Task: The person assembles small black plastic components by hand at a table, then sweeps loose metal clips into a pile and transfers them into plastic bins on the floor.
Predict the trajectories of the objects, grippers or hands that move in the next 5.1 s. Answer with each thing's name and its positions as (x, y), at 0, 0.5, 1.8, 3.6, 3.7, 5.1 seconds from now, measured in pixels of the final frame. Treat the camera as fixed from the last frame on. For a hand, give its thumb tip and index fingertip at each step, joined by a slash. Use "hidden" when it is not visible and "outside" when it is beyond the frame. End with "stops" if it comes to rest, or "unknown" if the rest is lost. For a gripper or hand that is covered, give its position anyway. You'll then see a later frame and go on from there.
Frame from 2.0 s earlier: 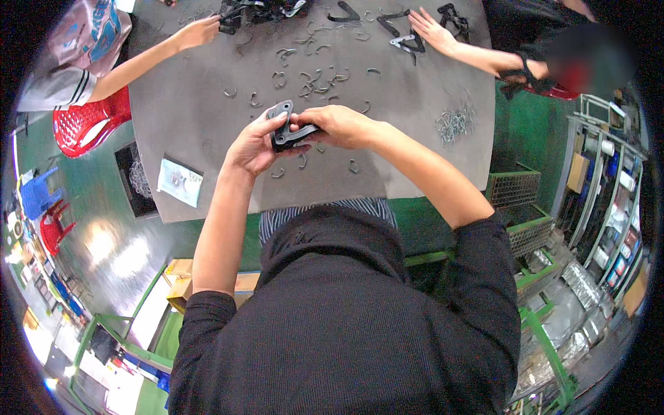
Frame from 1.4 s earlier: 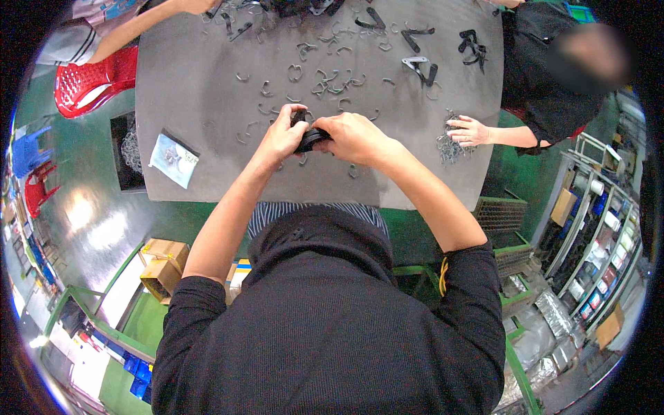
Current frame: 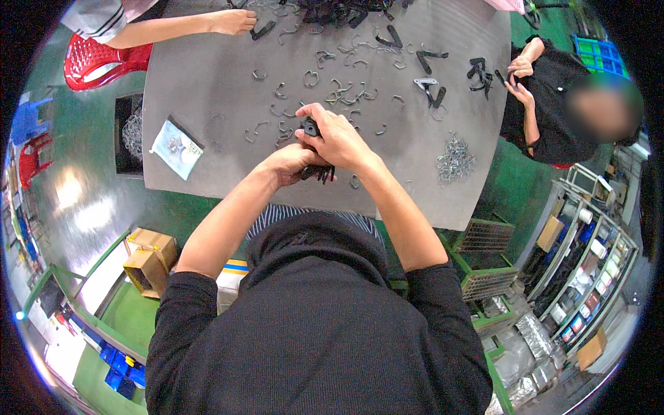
stack of black curved brackets: (315, 154) (318, 147) (314, 148) (315, 151) (315, 151) (323, 116)
left hand: (332, 160)/(338, 155) (338, 148)/(346, 143) (326, 151)/(341, 148) (331, 167)/(344, 149) (331, 167)/(344, 148) (331, 118)/(324, 114)
right hand: (302, 138)/(305, 112) (328, 140)/(326, 123) (331, 144)/(336, 134) (323, 147)/(328, 133) (323, 147)/(329, 132) (332, 112)/(329, 123)

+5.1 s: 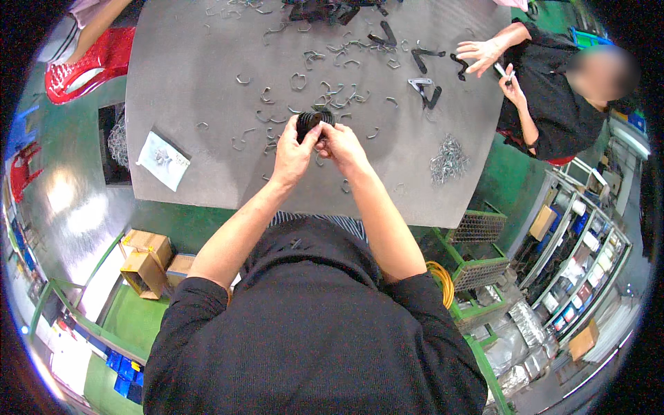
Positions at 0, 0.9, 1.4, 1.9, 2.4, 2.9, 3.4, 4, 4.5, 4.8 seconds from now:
stack of black curved brackets: (312, 126) (311, 81) (322, 89) (325, 91) (326, 91) (336, 96) (312, 94) (280, 94) (247, 68) (262, 69)
black V-shaped bracket: (385, 37) (389, 26) (341, 93) hidden hidden hidden hidden hidden hidden hidden
shiny grey-black V-shaped bracket: (418, 85) (418, 85) (418, 85) (420, 85) (351, 92) hidden hidden hidden hidden hidden
black V-shaped bracket: (433, 99) (433, 99) (433, 99) (433, 99) (433, 99) (432, 95) (384, 93) (304, 95) hidden hidden
left hand: (320, 129)/(313, 123) (311, 77)/(314, 71) (316, 73)/(325, 71) (330, 94)/(328, 83) (331, 85)/(334, 83) (337, 94)/(336, 88) (315, 92)/(316, 82) (275, 90)/(277, 81) (246, 63)/(248, 59) (260, 65)/(261, 61)
right hand: (321, 120)/(318, 131) (373, 39)/(381, 34) (352, 88)/(345, 87) (404, 92)/(417, 90) (374, 108)/(373, 97) (408, 93)/(421, 88) (411, 97)/(407, 96) (311, 77)/(307, 79) (327, 34)/(337, 27) (326, 35)/(335, 26)

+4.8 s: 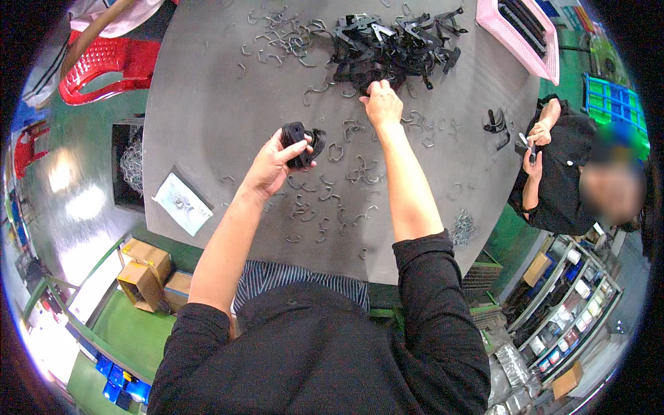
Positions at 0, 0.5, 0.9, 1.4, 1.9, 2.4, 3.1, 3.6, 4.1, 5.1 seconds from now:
stack of black curved brackets: (301, 144) (297, 144) (304, 127) (285, 123) (311, 137) (311, 179) (293, 177) (287, 151) (276, 99) (274, 68)
black V-shaped bracket: (371, 83) (356, 130) (322, 123) hidden hidden hidden hidden hidden hidden hidden
black V-shaped bracket: hidden hidden hidden (356, 62) (326, 134) hidden hidden hidden hidden hidden
left hand: (301, 142)/(300, 132) (301, 139)/(299, 132) (309, 125)/(304, 116) (288, 122)/(287, 110) (308, 134)/(305, 124) (315, 211)/(311, 181) (307, 209)/(289, 177) (299, 179)/(293, 146) (290, 106)/(263, 75) (271, 67)/(258, 41)
right hand: (362, 98)/(373, 91) (373, 121)/(374, 122) (339, 119)/(338, 122) (367, 68)/(370, 65) (334, 143)/(333, 143) (336, 157)/(317, 164) (313, 152)/(315, 158) (300, 118)/(300, 122) (295, 61)/(291, 76) (282, 54)/(279, 59)

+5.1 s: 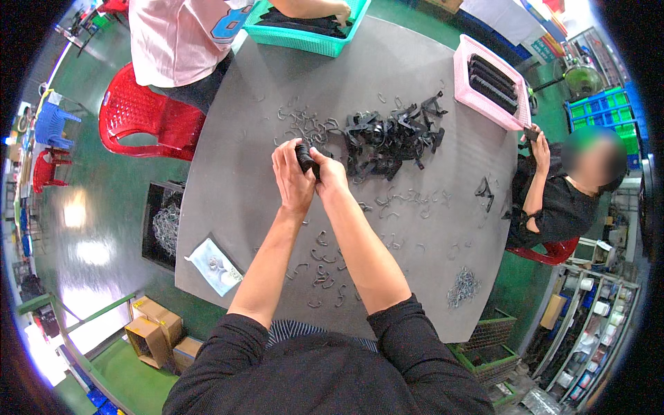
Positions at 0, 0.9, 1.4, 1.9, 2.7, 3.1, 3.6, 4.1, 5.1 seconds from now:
stack of black curved brackets: (307, 160) (323, 167) (343, 268) (353, 285) (338, 281) (304, 206) (283, 166) (272, 91) hidden
left hand: (307, 159)/(299, 139) (330, 186)/(330, 160) (346, 282)/(344, 263) (352, 299)/(353, 280) (343, 297)/(340, 279) (311, 222)/(301, 200) (289, 176)/(278, 158) (275, 114)/(262, 100) (367, 242)/(367, 232)
right hand: (311, 149)/(309, 152) (328, 160)/(324, 161) (336, 249)/(332, 253) (351, 266)/(344, 269) (336, 262)/(331, 264) (367, 236)/(355, 231) (375, 263)/(367, 260) (371, 193)/(368, 190) (379, 209)/(377, 204)

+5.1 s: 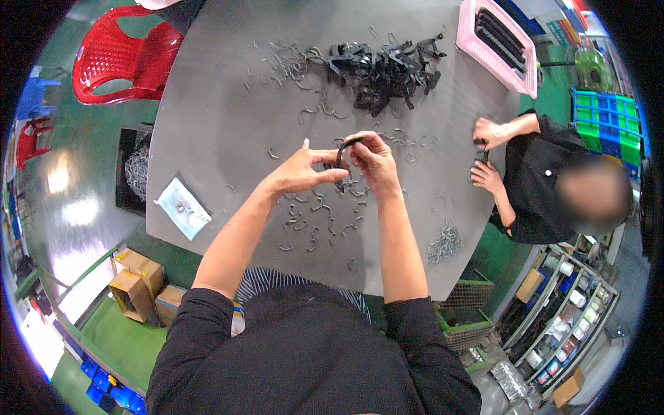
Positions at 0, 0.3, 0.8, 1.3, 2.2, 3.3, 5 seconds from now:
stack of black curved brackets: (348, 154) (337, 177) (327, 158) (291, 131) (278, 125) (298, 136) (309, 228)
left hand: (341, 180)/(342, 170) (334, 189)/(333, 189) (323, 152)/(328, 145) (287, 125)/(292, 119) (275, 114)/(279, 108) (301, 136)/(303, 128) (307, 224)/(313, 211)
right hand: (357, 145)/(355, 138) (354, 153)/(346, 144) (345, 145)/(348, 136) (337, 84)/(346, 75) (331, 80)/(336, 66) (364, 77)/(372, 70) (338, 244)/(333, 234)

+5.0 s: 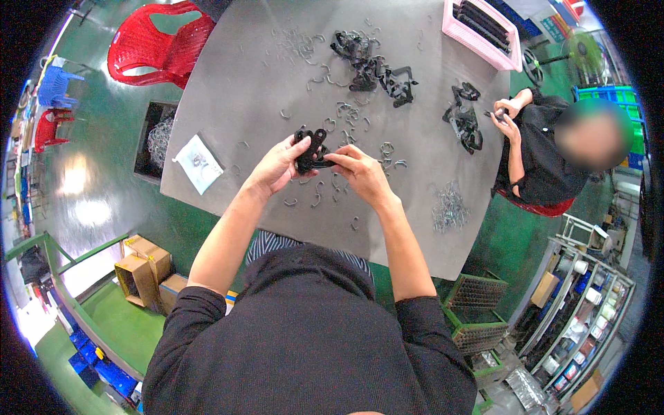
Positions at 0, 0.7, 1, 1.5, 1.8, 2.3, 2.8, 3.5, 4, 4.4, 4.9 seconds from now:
stack of black curved brackets: (310, 150) (309, 136) (318, 116) (346, 109) (336, 104) (335, 102) (342, 110) (325, 110) (327, 103) (317, 117) (318, 147)
black V-shaped bracket: hidden hidden hidden hidden hidden hidden (391, 84) (395, 90) (348, 94) (361, 127) (361, 127)
left hand: (308, 142)/(314, 139) (310, 132)/(312, 127) (320, 114)/(321, 109) (348, 105)/(345, 102) (338, 102)/(336, 99) (337, 99)/(338, 99) (342, 108)/(340, 100) (325, 103)/(325, 103) (324, 95)/(323, 95) (314, 106)/(316, 106) (317, 132)/(321, 135)
right hand: (337, 169)/(331, 157) (389, 113)/(391, 104) (398, 101)/(402, 97) (369, 109)/(365, 113) (391, 102)/(397, 100) (411, 82)/(411, 81) (370, 117)/(370, 116) (392, 97)/(392, 96) (348, 107)/(348, 109) (362, 145)/(370, 141) (335, 167)/(335, 156)

